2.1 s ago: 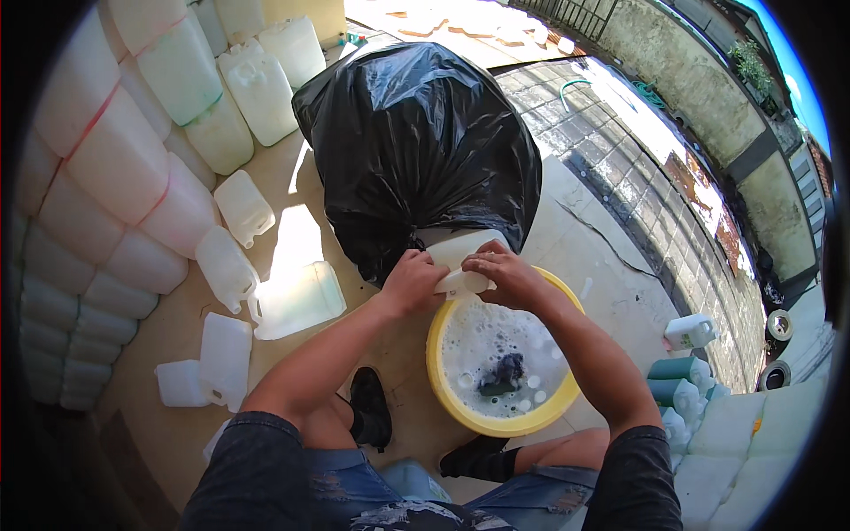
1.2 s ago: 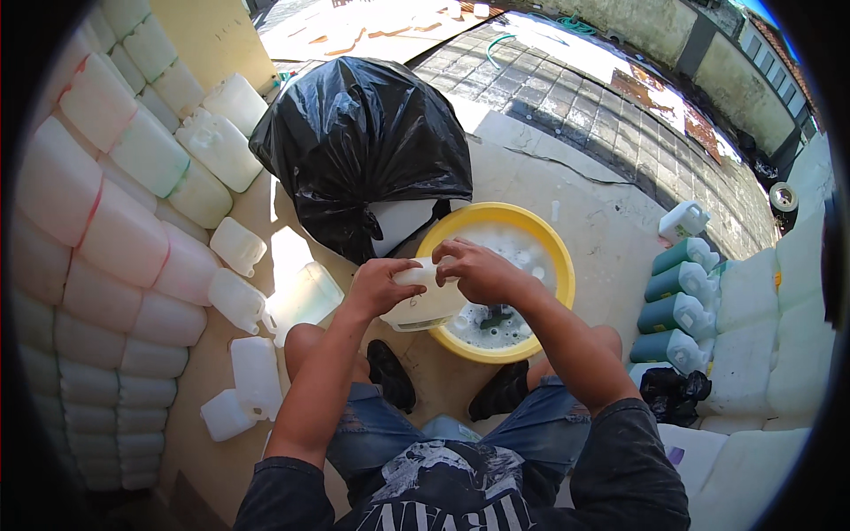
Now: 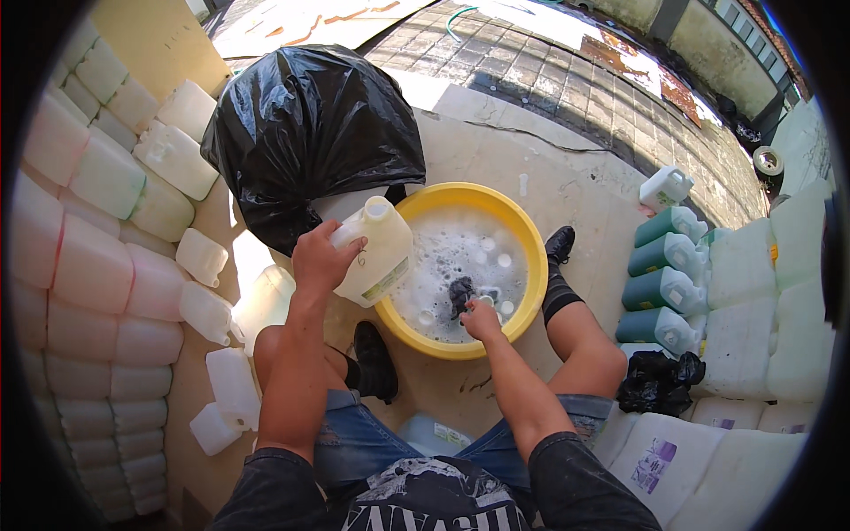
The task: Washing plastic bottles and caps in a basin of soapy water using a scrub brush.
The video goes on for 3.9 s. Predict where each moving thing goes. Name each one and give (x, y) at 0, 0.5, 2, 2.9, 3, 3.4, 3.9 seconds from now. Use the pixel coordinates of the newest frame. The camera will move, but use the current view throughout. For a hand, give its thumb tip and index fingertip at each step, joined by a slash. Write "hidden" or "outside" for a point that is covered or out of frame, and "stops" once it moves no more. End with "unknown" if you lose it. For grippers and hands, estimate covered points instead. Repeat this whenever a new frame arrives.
white jerrycan with green label: (373, 254) (356, 256) (346, 244) (346, 244) (347, 245) (351, 244) (362, 247)
dark scrubbing pad: (461, 295) (447, 315) (462, 286) (463, 284) (463, 284) (463, 284) hidden
left hand: (364, 243)/(342, 235) (351, 261)/(337, 249) (332, 265)/(323, 237) (334, 265)/(326, 238) (335, 265)/(326, 238) (336, 264)/(328, 237) (341, 265)/(334, 237)
right hand: (460, 317)/(467, 304) (450, 313)/(449, 305) (469, 291)/(470, 288) (465, 311)/(467, 308) (470, 304)/(472, 302) (460, 296)/(463, 300) (452, 309)/(454, 306)

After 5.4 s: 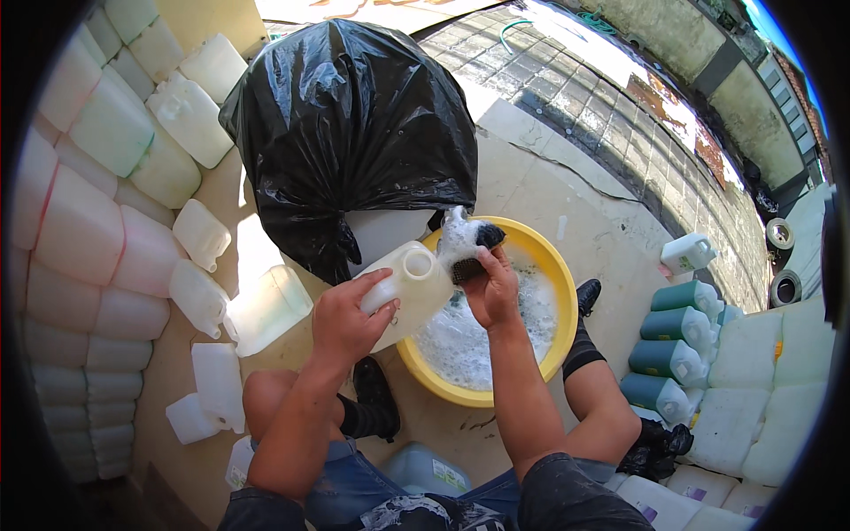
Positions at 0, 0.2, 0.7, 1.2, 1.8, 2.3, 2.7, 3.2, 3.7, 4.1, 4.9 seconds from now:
white jerrycan with green label: (404, 291) (397, 320) (383, 319) (402, 309) (386, 301) (389, 292) (391, 331) (386, 336) (375, 338) (359, 355) (395, 337)
dark scrubbing pad: (473, 251) (392, 285) (402, 316) (441, 298) (421, 312) (430, 261) (389, 299) (394, 318) (372, 309) (380, 327) (438, 316)
left hand: (394, 304)/(385, 273) (398, 298)/(389, 274) (394, 310)/(397, 285) (410, 317)/(404, 284) (424, 341)/(374, 263) (398, 321)/(384, 277) (388, 312)/(383, 287) (386, 298)/(377, 294) (357, 297)/(349, 291) (337, 332)/(309, 294) (365, 364)/(363, 347)
right hand: (477, 255)/(469, 237) (410, 287)/(415, 275) (434, 291)/(428, 285) (420, 306)/(438, 279) (424, 322)/(429, 292) (436, 238)/(438, 233) (390, 269)/(404, 270) (399, 313)/(399, 296) (365, 292)/(386, 290) (386, 315)/(389, 306) (436, 310)/(438, 289)

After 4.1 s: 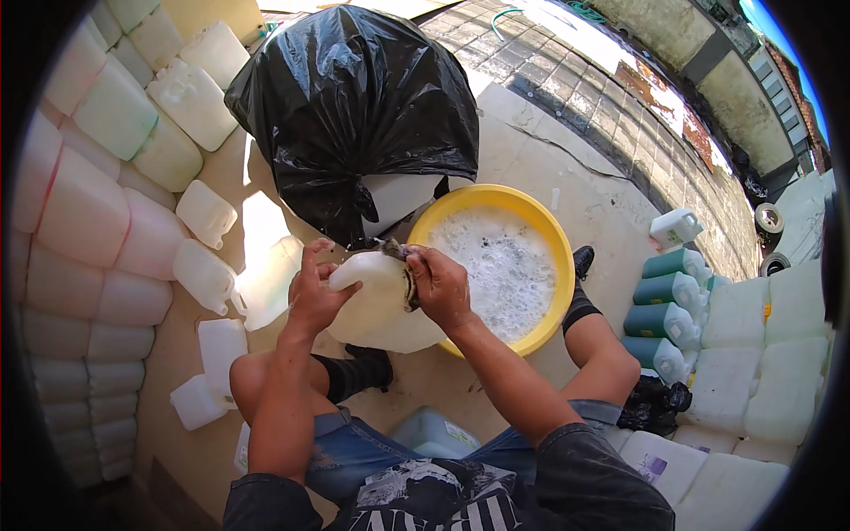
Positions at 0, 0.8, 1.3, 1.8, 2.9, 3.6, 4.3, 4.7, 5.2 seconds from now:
white jerrycan with green label: (381, 304) (410, 291) (410, 283) (399, 291) (420, 280) (416, 283) (419, 278) (398, 284) (418, 269)
dark scrubbing pad: (405, 269) (451, 267) (471, 262) (449, 258) (476, 258) (483, 253) (483, 276) (476, 255) (463, 305)
left hand: (361, 282)/(333, 248) (383, 318)/(380, 303) (370, 313)/(368, 295) (369, 316)/(366, 298) (377, 314)/(373, 297) (375, 313)/(369, 299) (367, 314)/(361, 293) (381, 319)/(381, 303) (356, 299)/(363, 285)
right hand: (407, 263)/(409, 256) (448, 265)/(448, 246) (470, 251)/(476, 250) (435, 261)/(452, 244) (475, 251)/(477, 257) (461, 260)/(481, 256) (473, 264)/(467, 262) (416, 270)/(421, 249) (461, 297)/(484, 286)

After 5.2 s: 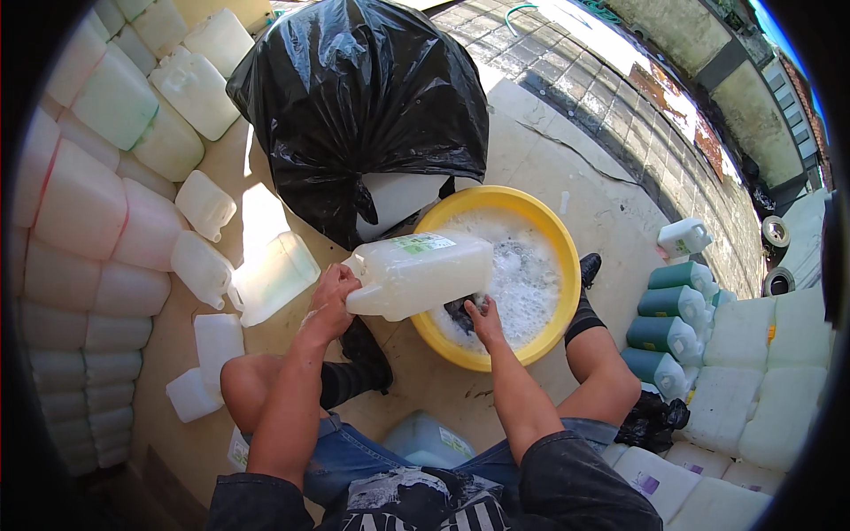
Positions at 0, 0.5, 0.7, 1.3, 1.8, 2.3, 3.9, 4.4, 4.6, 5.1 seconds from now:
white jerrycan with green label: (418, 273) (416, 278) (428, 271) (385, 276) (389, 287) (399, 286) (401, 278) (410, 301) (417, 316) (427, 337)
dark scrubbing pad: (464, 311) (474, 323) (508, 305) (379, 212) (417, 276) (446, 268) (461, 288) (460, 266) (425, 314) (427, 294)
left hand: (353, 303)/(360, 289) (374, 307)/(370, 291) (384, 294)/(381, 285) (378, 267)/(374, 258) (363, 274)/(360, 277) (365, 284)/(352, 282) (367, 286)/(357, 282) (395, 322)/(389, 306) (382, 334)/(386, 331) (373, 340)/(378, 328)
right hand: (462, 302)/(487, 291) (482, 323)/(473, 313) (513, 317)/(502, 300) (390, 230)/(389, 213) (413, 276)/(429, 266) (439, 263)/(459, 247) (465, 284)/(447, 275) (454, 282)/(446, 259) (418, 322)/(412, 298) (419, 290)/(406, 280)

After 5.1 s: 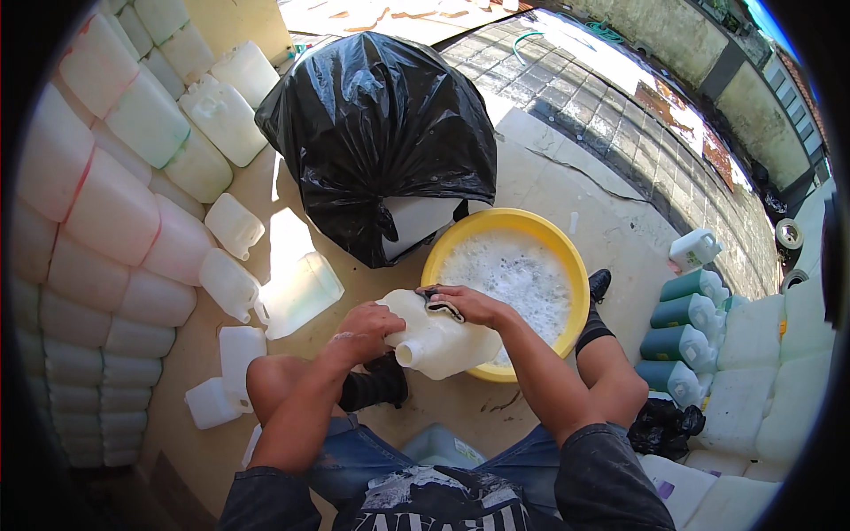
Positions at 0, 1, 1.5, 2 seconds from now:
white jerrycan with green label: (440, 335) (194, 324) stops
dark scrubbing pad: (442, 304) (491, 338) (491, 338) hidden
plain white jerrycan: (421, 219) (430, 220) (425, 231) (443, 241)
left hand: (391, 345)/(396, 333) (256, 343)/(255, 348) (240, 272)/(236, 263) (441, 297)/(432, 254)
right hand: (434, 300)/(423, 293) (468, 219)/(474, 218) (453, 211)/(469, 208) (482, 226)/(481, 225)

